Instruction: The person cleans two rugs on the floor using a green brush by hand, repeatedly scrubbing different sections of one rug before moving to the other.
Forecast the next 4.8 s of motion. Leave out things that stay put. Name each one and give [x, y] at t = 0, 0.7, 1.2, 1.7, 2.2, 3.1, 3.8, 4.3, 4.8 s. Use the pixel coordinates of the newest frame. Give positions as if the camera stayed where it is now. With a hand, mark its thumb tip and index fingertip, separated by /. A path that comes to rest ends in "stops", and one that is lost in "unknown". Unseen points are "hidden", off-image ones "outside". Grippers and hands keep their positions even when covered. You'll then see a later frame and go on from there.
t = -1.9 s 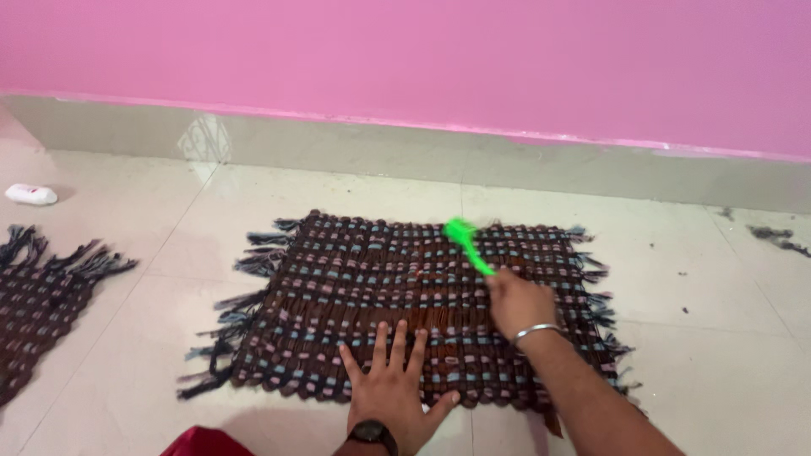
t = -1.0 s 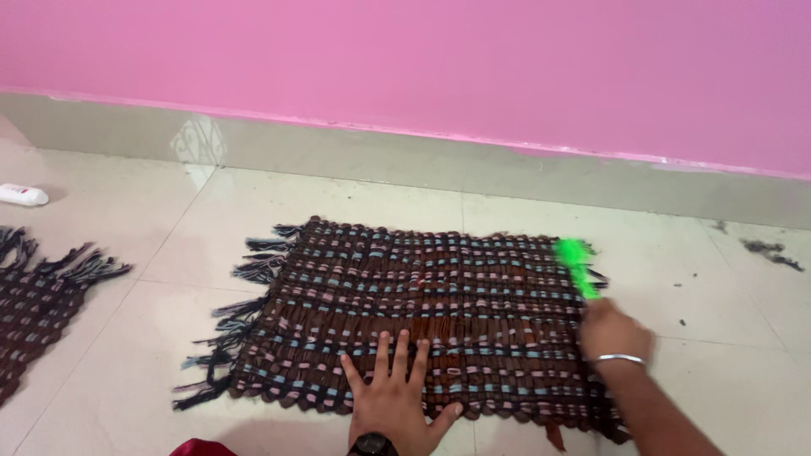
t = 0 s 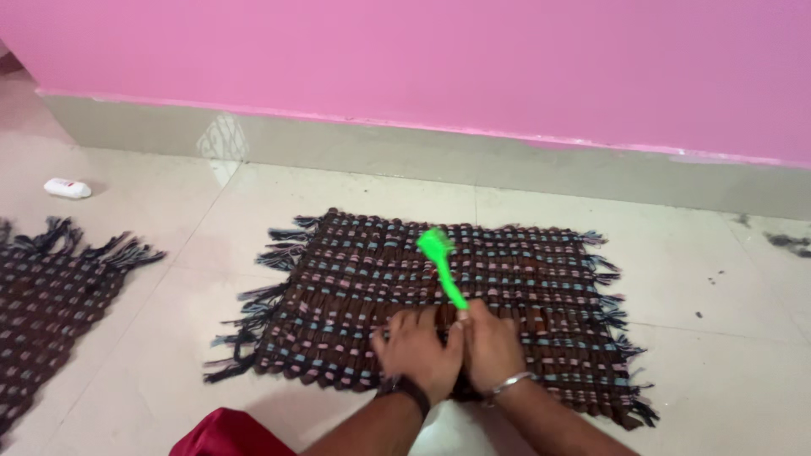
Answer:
green plastic scrub brush: [445, 272] [413, 257] [382, 248] [308, 238] [333, 247] [313, 244] [328, 267] [267, 282] [318, 303]
left hand: [459, 325]/[430, 310] [404, 270]/[390, 280] [371, 264]/[361, 273] [307, 247]/[302, 261] [332, 260]/[323, 267] [301, 260]/[290, 267] [313, 282]/[303, 290] [239, 285]/[232, 295] [297, 310]/[295, 310]
right hand: [468, 314]/[475, 323] [463, 294]/[484, 260] [461, 295]/[482, 265] stops

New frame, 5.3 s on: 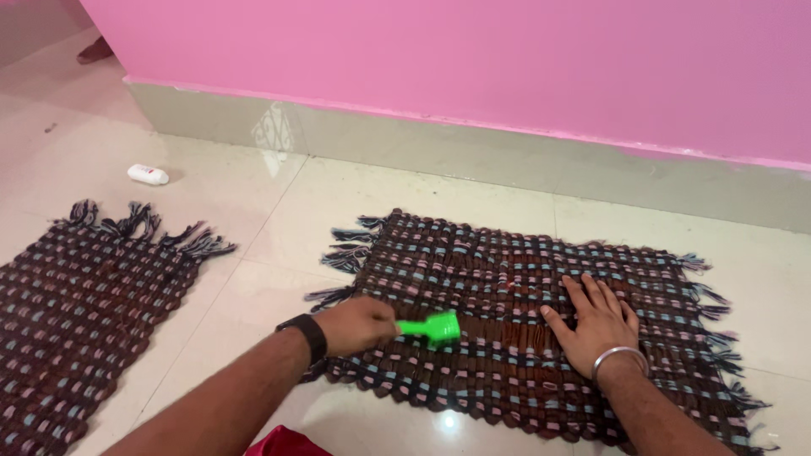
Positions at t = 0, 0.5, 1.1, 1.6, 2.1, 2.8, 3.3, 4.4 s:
green plastic scrub brush: [419, 328] [370, 316] [318, 325] [357, 342] [413, 346] [423, 277] [433, 275] [669, 324]
left hand: [391, 321]/[381, 334] [339, 312]/[325, 327] [294, 314]/[271, 328] [331, 337]/[304, 350] [385, 339]/[365, 348] [407, 292]/[419, 299] [406, 344]/[395, 290] [535, 349]/[504, 294]
right hand: [545, 310]/[568, 279] [544, 313]/[567, 281] [544, 314]/[567, 282] [546, 313]/[568, 281] [545, 314]/[567, 281] [541, 310]/[561, 289] [437, 289]/[445, 294] [671, 341]/[673, 319]

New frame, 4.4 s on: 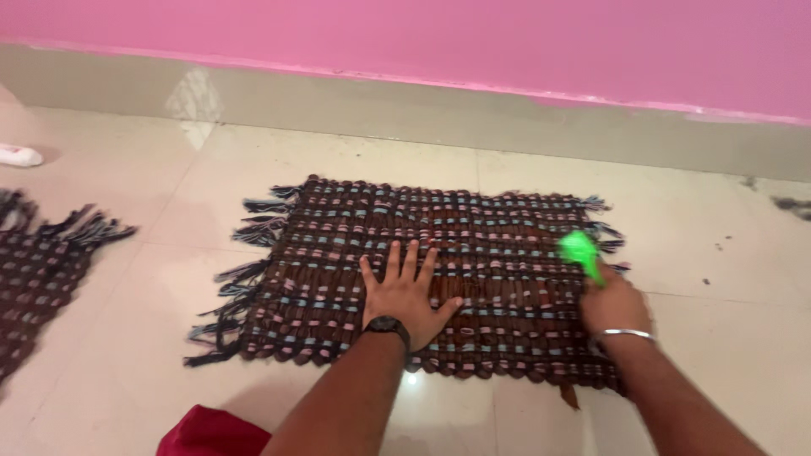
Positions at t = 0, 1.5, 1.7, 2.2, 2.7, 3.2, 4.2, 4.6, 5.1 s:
green plastic scrub brush: [589, 263] [667, 269] [549, 234] [649, 256] [504, 237] [462, 229] [536, 223] [535, 211] [610, 222]
right hand: [591, 279]/[593, 258] [653, 288]/[677, 259] [558, 271]/[564, 230] [631, 271]/[640, 252] [518, 259]/[520, 257] [486, 272]/[478, 243] [552, 251]/[557, 259] [536, 248]/[537, 254] [626, 247]/[625, 264]

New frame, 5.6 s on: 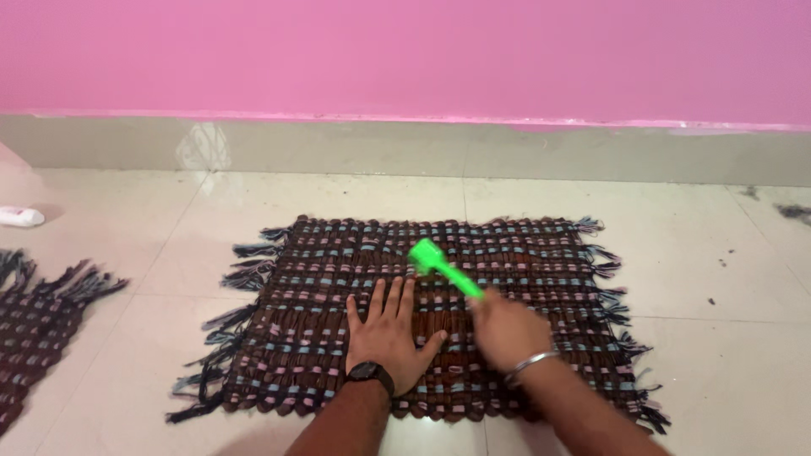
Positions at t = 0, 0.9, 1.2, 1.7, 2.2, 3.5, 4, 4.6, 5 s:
green plastic scrub brush: [449, 272] [578, 269] [560, 287] [567, 325] [476, 357] [540, 332] [661, 360] [619, 351] [555, 312]
left hand: [441, 334]/[405, 279] [449, 329]/[405, 279] [454, 340]/[412, 284] [443, 387]/[404, 317] [442, 387]/[401, 328] [447, 395]/[399, 332] [445, 396]/[397, 333] [453, 401]/[408, 332] [452, 397]/[407, 329]
right hand: [477, 302]/[490, 317] [602, 300]/[613, 314] [578, 325]/[586, 340] [606, 355]/[606, 360] [513, 368]/[529, 380] [589, 347]/[592, 357] [715, 365]/[717, 378] [677, 346]/[676, 354] [619, 328]/[614, 333]

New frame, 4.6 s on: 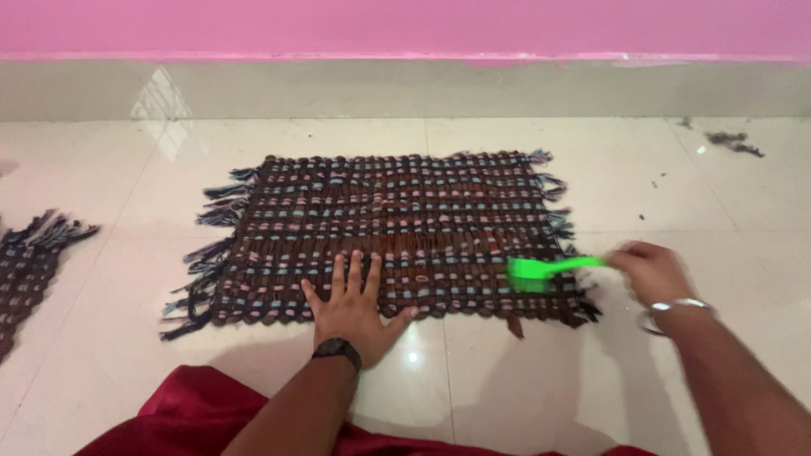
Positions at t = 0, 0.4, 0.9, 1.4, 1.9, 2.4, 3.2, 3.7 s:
green plastic scrub brush: [563, 266] [506, 235] [587, 238] [469, 242] [423, 255] [580, 212] [414, 229] [577, 209]
right hand: [609, 256]/[609, 264] [560, 243]/[556, 249] [622, 263]/[617, 264] [510, 270]/[516, 280] [473, 281]/[474, 285] [576, 247]/[580, 253] [451, 264]/[455, 279] [565, 242]/[570, 254]

